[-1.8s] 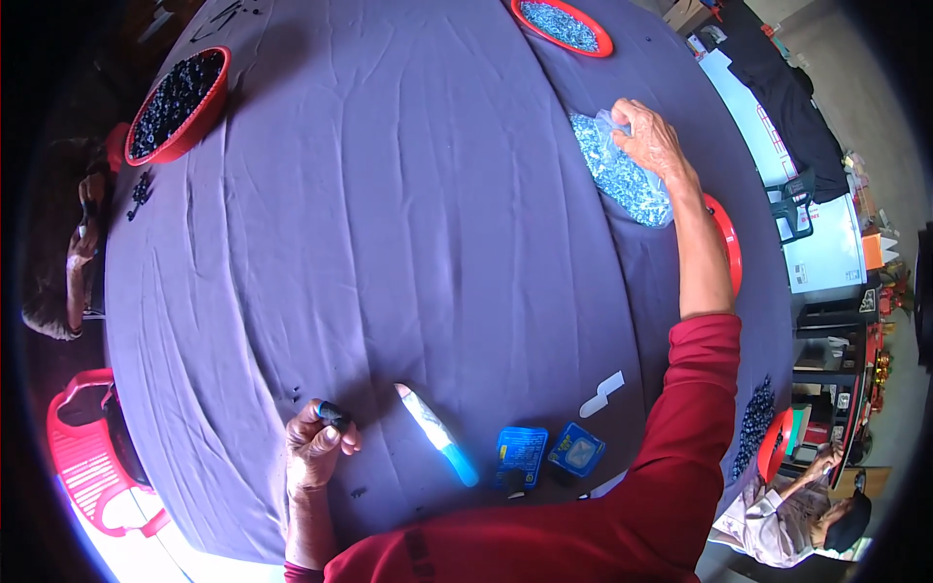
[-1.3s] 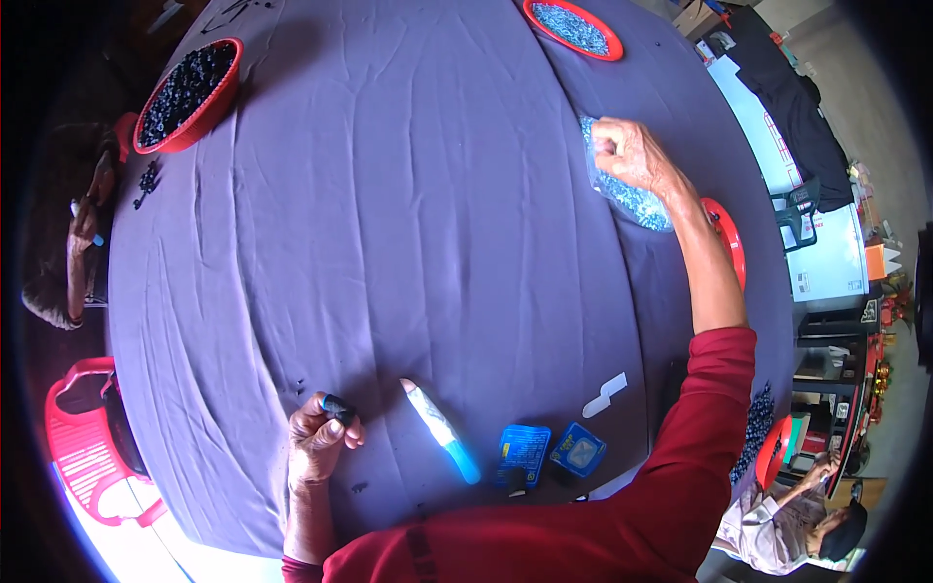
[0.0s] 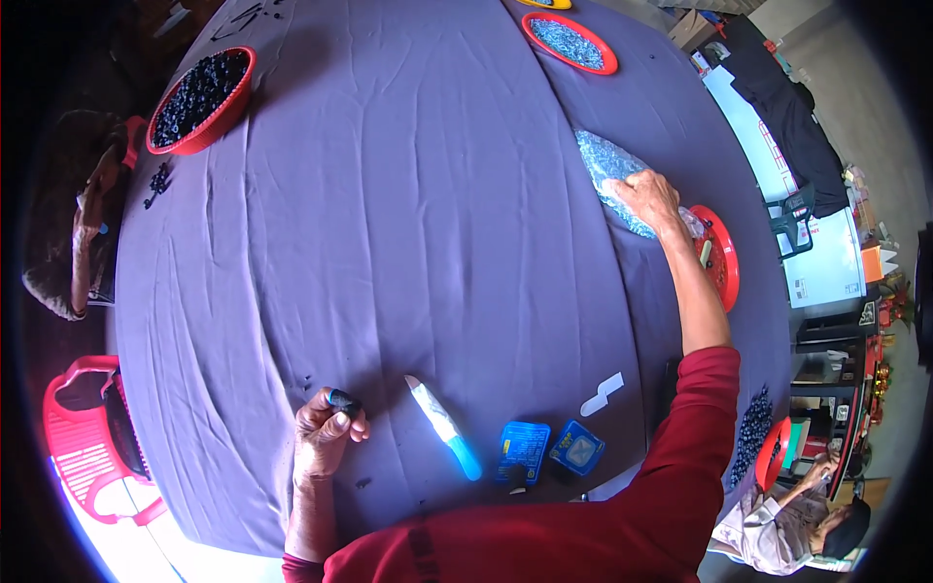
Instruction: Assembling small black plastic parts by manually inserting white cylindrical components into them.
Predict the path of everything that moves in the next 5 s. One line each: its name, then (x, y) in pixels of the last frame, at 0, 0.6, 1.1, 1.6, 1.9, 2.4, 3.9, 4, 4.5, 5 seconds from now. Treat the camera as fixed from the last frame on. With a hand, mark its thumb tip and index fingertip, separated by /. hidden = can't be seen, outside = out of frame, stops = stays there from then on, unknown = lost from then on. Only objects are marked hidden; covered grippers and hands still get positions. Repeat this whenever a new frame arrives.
left hand: (344, 414)/(348, 407) (348, 413)/(352, 405) (352, 405)/(355, 402) (352, 404)/(357, 404) (351, 407)/(356, 400) (348, 409)/(355, 404) (352, 391)/(359, 388) (354, 392)/(360, 390) (367, 471)/(380, 463) (393, 574)/(404, 564)
right hand: (616, 184)/(631, 192) (619, 181)/(619, 174) (630, 174)/(635, 174) (629, 173)/(639, 174) (617, 175)/(622, 177) (625, 164)/(624, 167) (574, 228)/(567, 228) (541, 240)/(535, 235) (495, 276)/(496, 280) (458, 549)/(458, 539)

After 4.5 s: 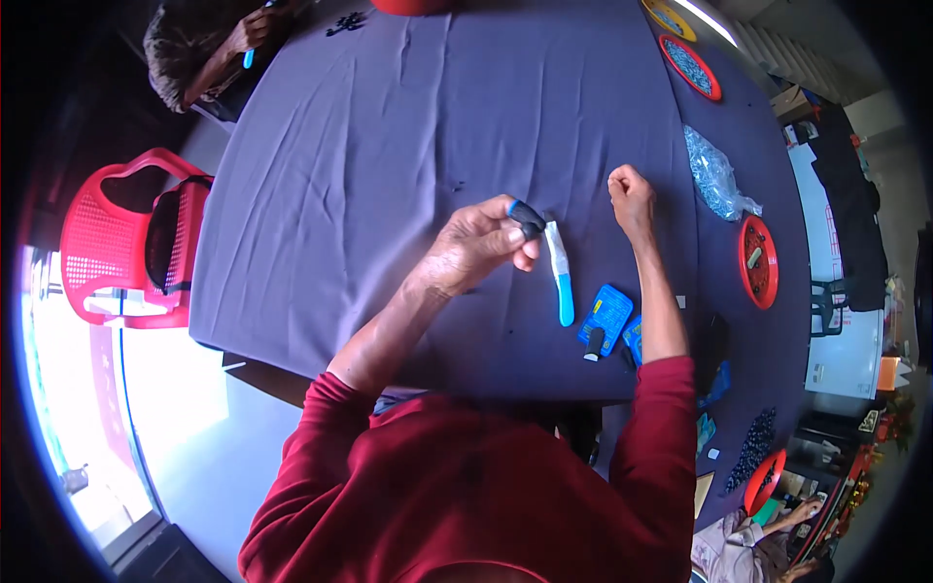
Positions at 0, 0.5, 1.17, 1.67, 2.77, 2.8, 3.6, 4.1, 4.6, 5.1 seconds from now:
round black plastic part: hidden (531, 322) (471, 443) (499, 452) (572, 469) (573, 469) (547, 481) (532, 450) (513, 412) (519, 421)
small silvery cylindrical component: hidden (578, 311) (519, 433) (540, 461) (587, 469) (579, 472) hidden hidden hidden hidden
tiny black plastic piece: (463, 289) (463, 289) (463, 289) (463, 289) (463, 289) (463, 289) (463, 289) (494, 345) (538, 424) (525, 429)
left hand: (520, 227)/(530, 228) (517, 318)/(531, 311) (448, 443)/(469, 433) (486, 458)/(502, 438) (563, 472)/(572, 464) (564, 473)/(572, 465) (539, 479)/(549, 474) (541, 500)/(552, 490) (504, 414)/(509, 401) (514, 428)/(516, 414)
right hand: (615, 177)/(615, 180) (585, 309)/(586, 298) (524, 436)/(531, 425) (545, 464)/(553, 461) (593, 468)/(598, 468) (589, 471)/(594, 471) (569, 383)/(560, 372) (477, 269)/(473, 265) (538, 428)/(547, 409) (526, 433)/(539, 421)

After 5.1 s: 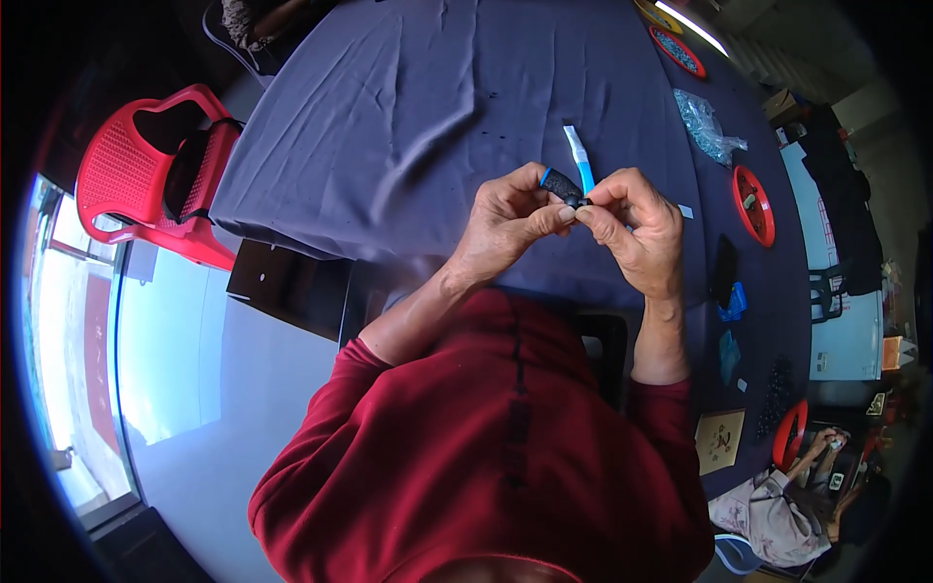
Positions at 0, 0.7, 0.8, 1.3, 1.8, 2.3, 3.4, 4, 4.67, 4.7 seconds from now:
round black plastic part: (574, 206) (581, 214) (583, 215) (578, 205) (572, 196) (496, 209) (520, 240) (520, 247) (526, 261) (524, 261)
left hand: (571, 213)/(571, 200) (572, 209)/(575, 214) (571, 209)/(573, 214) (570, 217)/(573, 221) (560, 194)/(570, 195) (491, 206)/(502, 196) (508, 243)/(521, 241) (508, 249)/(516, 244) (516, 267)/(512, 261) (515, 268)/(512, 262)
right hand: (584, 210)/(595, 198) (582, 221)/(594, 208) (581, 217)/(593, 211) (578, 221)/(585, 220) (568, 213)/(589, 189) (543, 241)/(567, 210) (521, 247)/(531, 227) (528, 248)/(529, 228) (529, 256)/(534, 252) (528, 256)/(534, 255)

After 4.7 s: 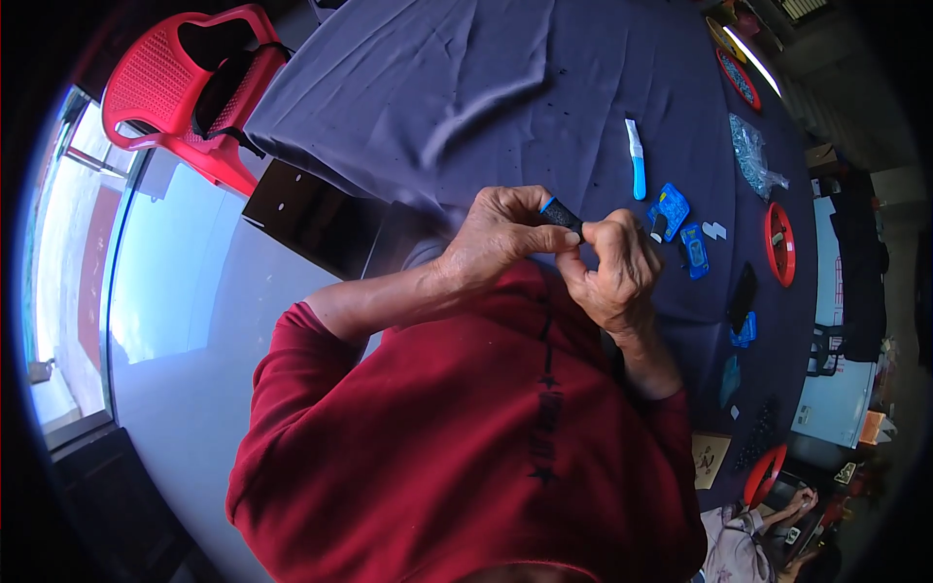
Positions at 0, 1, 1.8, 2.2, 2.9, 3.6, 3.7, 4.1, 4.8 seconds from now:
round black plastic part: (579, 235) (573, 220) (575, 227) (576, 215) (642, 211) (618, 202) (613, 205) (662, 201) (640, 210)
left hand: (569, 239)/(566, 233) (562, 211)/(570, 222) (563, 226)/(574, 226) (564, 211)/(574, 219) (563, 214)/(590, 209) (602, 223)/(608, 197) (602, 216)/(606, 200) (589, 197)/(586, 202) (579, 200)/(588, 206)
right hand: (581, 231)/(592, 229) (579, 227)/(587, 204) (569, 231)/(582, 204) (574, 225)/(587, 199) (644, 218)/(636, 198) (630, 213)/(618, 188) (623, 214)/(619, 186) (652, 203)/(648, 182) (658, 217)/(629, 193)

